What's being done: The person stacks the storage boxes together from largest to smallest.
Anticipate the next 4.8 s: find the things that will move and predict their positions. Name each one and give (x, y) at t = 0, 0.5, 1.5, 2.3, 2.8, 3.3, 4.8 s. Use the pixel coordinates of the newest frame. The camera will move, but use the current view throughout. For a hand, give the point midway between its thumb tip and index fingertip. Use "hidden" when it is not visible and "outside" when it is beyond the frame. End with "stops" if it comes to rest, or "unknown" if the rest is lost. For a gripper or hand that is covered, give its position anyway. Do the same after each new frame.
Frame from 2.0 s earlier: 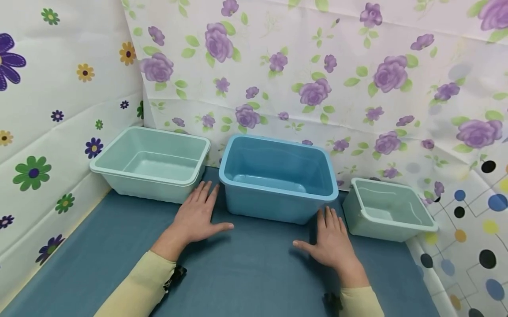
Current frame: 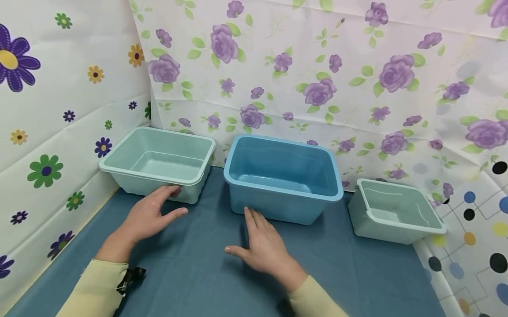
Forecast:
left hand: (182, 198) (176, 196) (179, 188) (207, 181) (223, 177) (229, 165) (228, 152)
right hand: (234, 225) (226, 221) (230, 218) (275, 207) (307, 198) (319, 184) (330, 166)

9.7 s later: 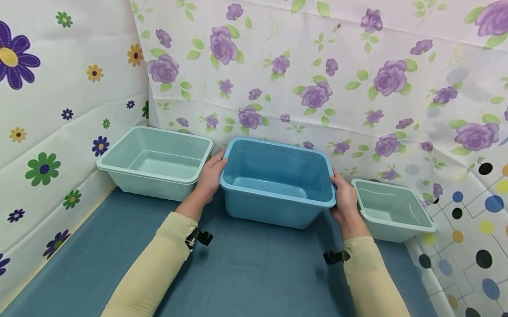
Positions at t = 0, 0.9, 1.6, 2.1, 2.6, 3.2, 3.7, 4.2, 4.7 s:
large blue storage box: (278, 181) (276, 185) (275, 189) (275, 193) stops
left hand: (223, 153) (220, 157) (218, 161) (217, 165) (216, 168) unknown
right hand: (327, 171) (327, 174) (329, 178) (330, 183) stops

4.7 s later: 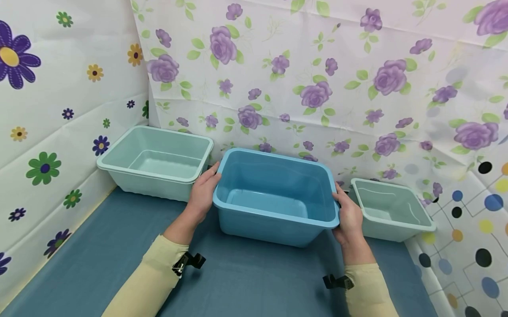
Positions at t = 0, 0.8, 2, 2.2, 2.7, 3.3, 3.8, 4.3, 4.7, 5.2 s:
right hand: (330, 186) (329, 186) (330, 186) (330, 186) (330, 186) (334, 179) (329, 168) (299, 157) (268, 151) (235, 150)

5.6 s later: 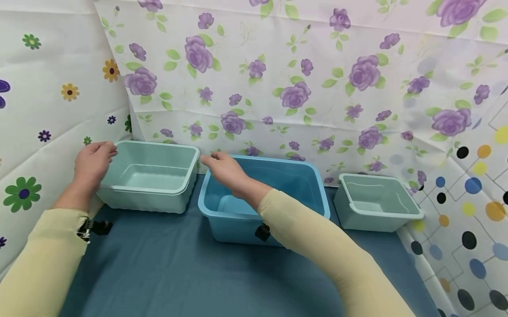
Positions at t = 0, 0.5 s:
right hand: (205, 155) (192, 158)

